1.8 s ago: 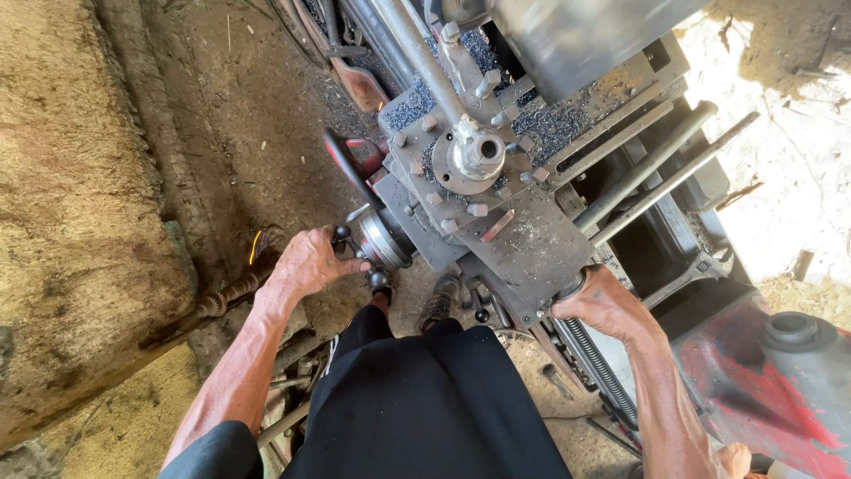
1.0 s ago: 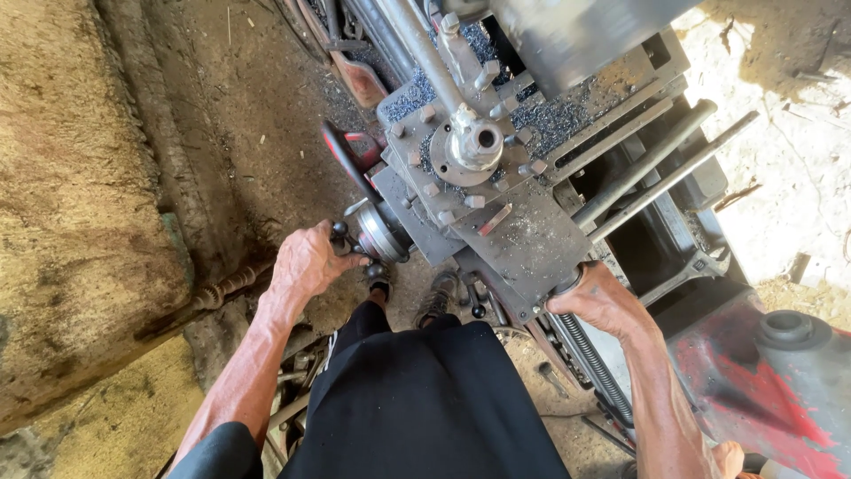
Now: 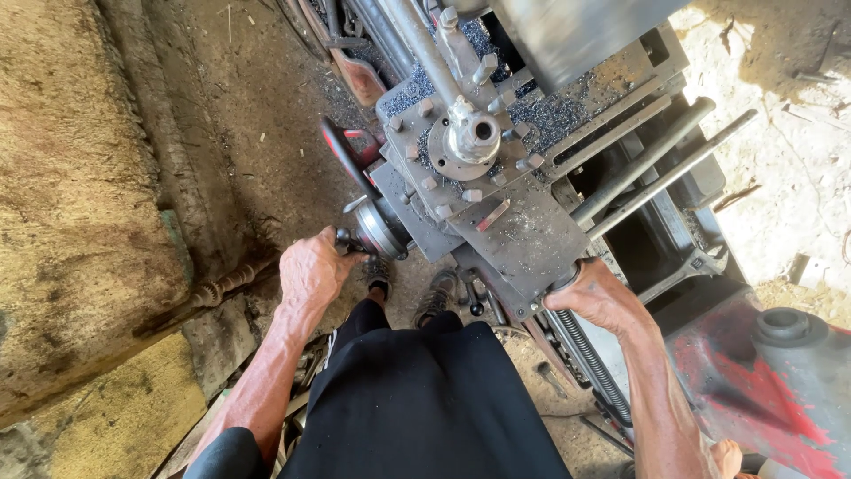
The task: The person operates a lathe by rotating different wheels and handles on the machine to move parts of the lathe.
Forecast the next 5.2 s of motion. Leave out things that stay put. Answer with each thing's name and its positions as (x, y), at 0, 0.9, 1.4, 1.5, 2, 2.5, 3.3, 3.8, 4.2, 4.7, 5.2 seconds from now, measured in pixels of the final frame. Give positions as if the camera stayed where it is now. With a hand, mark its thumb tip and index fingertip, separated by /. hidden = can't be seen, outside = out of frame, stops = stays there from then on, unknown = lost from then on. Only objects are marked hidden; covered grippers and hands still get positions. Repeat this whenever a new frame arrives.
left hand: (364, 260)/(334, 256) (363, 261)/(339, 262) (366, 262)/(346, 266) (365, 262)/(346, 266) (355, 270)/(345, 249) (359, 271)/(355, 270) (349, 256)/(343, 213) (371, 259)/(367, 228) (370, 253)/(364, 228) (354, 247)/(348, 228) (350, 245)/(343, 228)
right hand: (547, 312)/(565, 296) (542, 311)/(561, 297) (539, 307)/(558, 301) (542, 307)/(559, 296) (506, 348)/(527, 312) (355, 232)/(354, 204) (360, 249)/(354, 217) (368, 255)/(357, 222) (372, 256)/(360, 223) (374, 246)/(355, 212) (372, 245)/(352, 208)

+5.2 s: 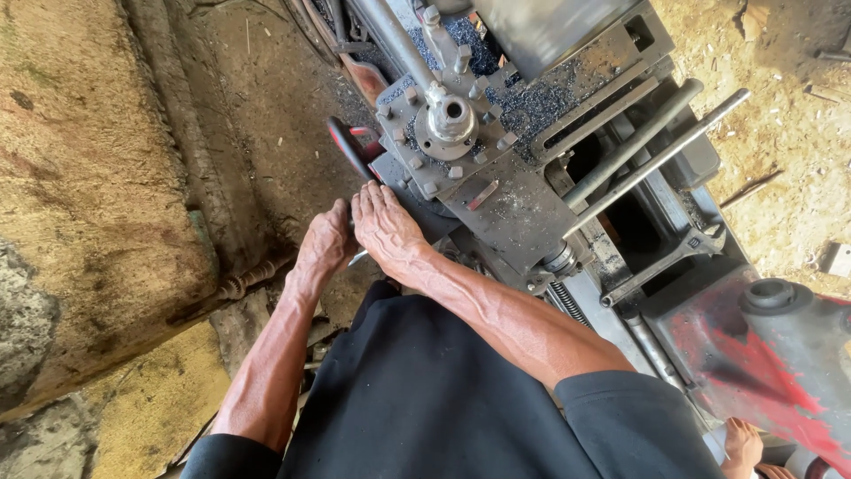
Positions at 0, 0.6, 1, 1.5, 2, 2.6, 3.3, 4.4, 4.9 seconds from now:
silver dial handwheel with black ball crank: (360, 221) (362, 227) (363, 231) (365, 237) (362, 224) (364, 222) (363, 218) (376, 227) (374, 222)
left hand: (357, 233)/(351, 217) (363, 236)/(356, 218) (360, 244)/(353, 224) (359, 261)/(354, 248) (362, 233)/(357, 215) (362, 246)/(346, 244) (367, 245)/(348, 241) (373, 248)/(347, 248) (368, 248)/(353, 249)
right hand: (378, 232)/(358, 198) (366, 224)/(359, 195) (355, 223)/(360, 195) (365, 228)/(357, 197) (374, 235)/(361, 203) (380, 239)/(363, 210) (373, 253)/(346, 215) (378, 258)/(402, 262) (369, 216)/(396, 242)

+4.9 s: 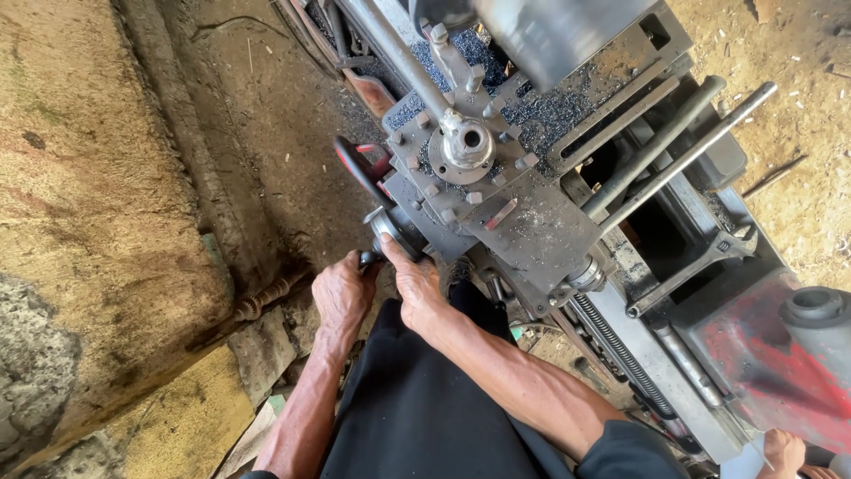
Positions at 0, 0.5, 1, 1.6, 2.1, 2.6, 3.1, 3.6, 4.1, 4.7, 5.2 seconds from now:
left hand: (379, 268)/(363, 269) (378, 277)/(369, 266) (355, 232)/(374, 266) (361, 238)/(379, 260) (371, 254)/(376, 255) (387, 253)/(387, 268) (387, 276)/(374, 250) (381, 257)/(384, 256) (381, 262)/(364, 260) (379, 265)/(329, 259) (384, 266)/(350, 272)
right hand: (379, 237)/(408, 259) (368, 233)/(400, 245) (382, 250)/(390, 241) (397, 258)/(401, 243) (388, 249)/(399, 254) (380, 236)/(394, 254) (391, 240)/(398, 242) (395, 247)/(399, 232) (399, 266)/(398, 252) (440, 330)/(442, 290) (555, 299)/(585, 266)

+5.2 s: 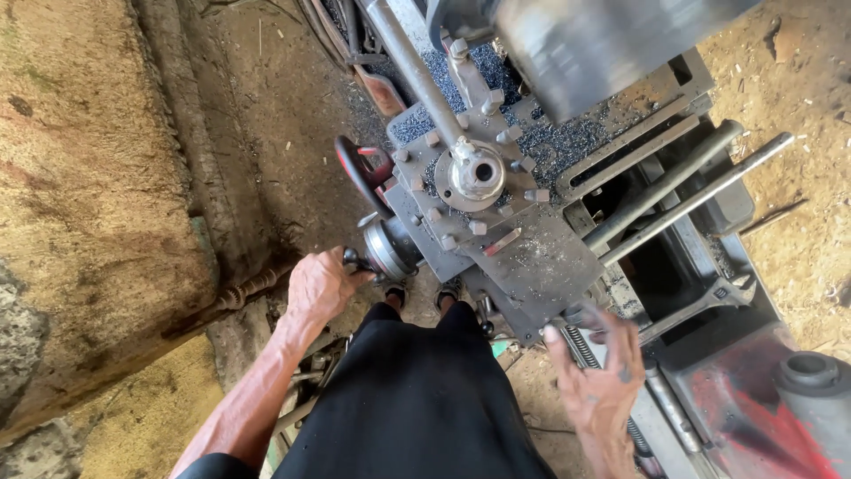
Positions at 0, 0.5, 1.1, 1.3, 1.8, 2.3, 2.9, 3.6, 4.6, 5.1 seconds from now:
left hand: (375, 273)/(339, 276) (371, 290)/(349, 256) (365, 285)/(353, 252) (347, 276)/(358, 256) (345, 268)/(346, 277) (336, 270)/(334, 268) (349, 269)/(338, 263) (356, 266)/(343, 259) (381, 290)/(354, 265) (388, 291)/(351, 260)
right hand: (549, 333)/(583, 302) (545, 327)/(602, 287) (565, 328)/(600, 288) (563, 328)/(602, 285) (558, 322)/(599, 286) (572, 330)/(590, 307) (535, 364)/(559, 341) (388, 274)/(392, 241) (370, 252)/(400, 265) (376, 253)/(404, 266)

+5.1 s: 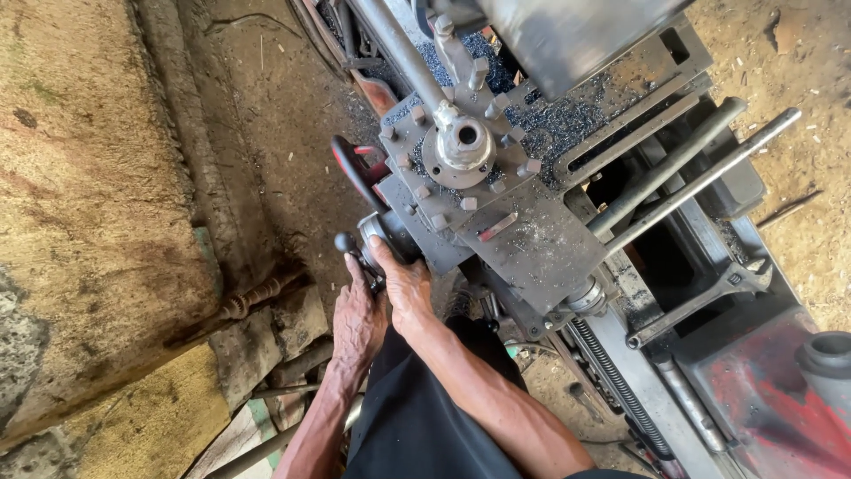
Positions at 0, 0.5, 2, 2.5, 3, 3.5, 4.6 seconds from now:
left hand: (387, 290)/(349, 259) (385, 297)/(350, 252) (363, 279)/(359, 284) (346, 272)/(343, 279) (350, 273)/(338, 269) (355, 270)/(341, 259) (371, 270)/(361, 240)
right hand: (372, 247)/(404, 264) (377, 247)/(405, 260) (373, 247)/(399, 252) (380, 250)/(395, 243) (388, 265)/(391, 250) (384, 267)/(392, 234) (363, 253)/(397, 261)

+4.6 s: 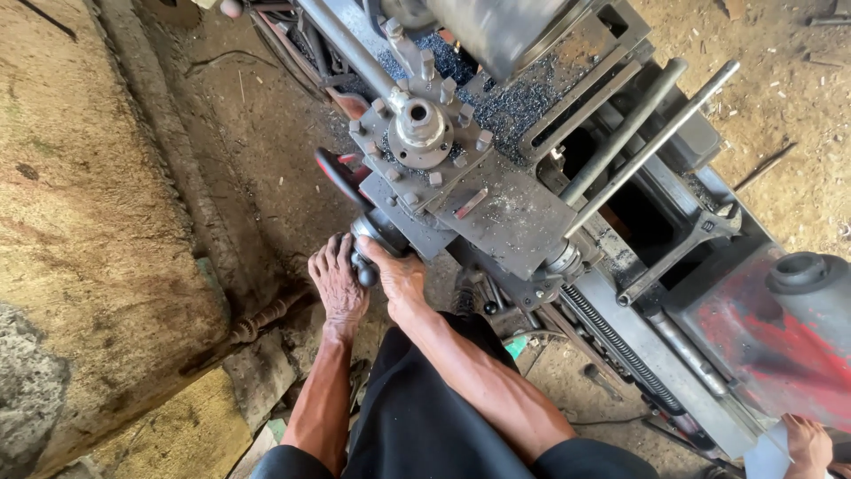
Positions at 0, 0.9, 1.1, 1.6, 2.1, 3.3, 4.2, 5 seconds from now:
left hand: (363, 262)/(349, 234) (364, 264)/(358, 256) (364, 263)/(359, 261) (366, 263)/(344, 256) (379, 280)/(334, 260) (356, 272)/(350, 261) (342, 273)/(332, 266) (344, 263)/(328, 254)
right hand: (350, 240)/(384, 248) (491, 363)/(485, 333) (529, 362)/(524, 344) (563, 367)/(570, 359) (569, 368)/(577, 363) (570, 362)/(575, 362) (460, 341)/(461, 324) (378, 257)/(375, 227)

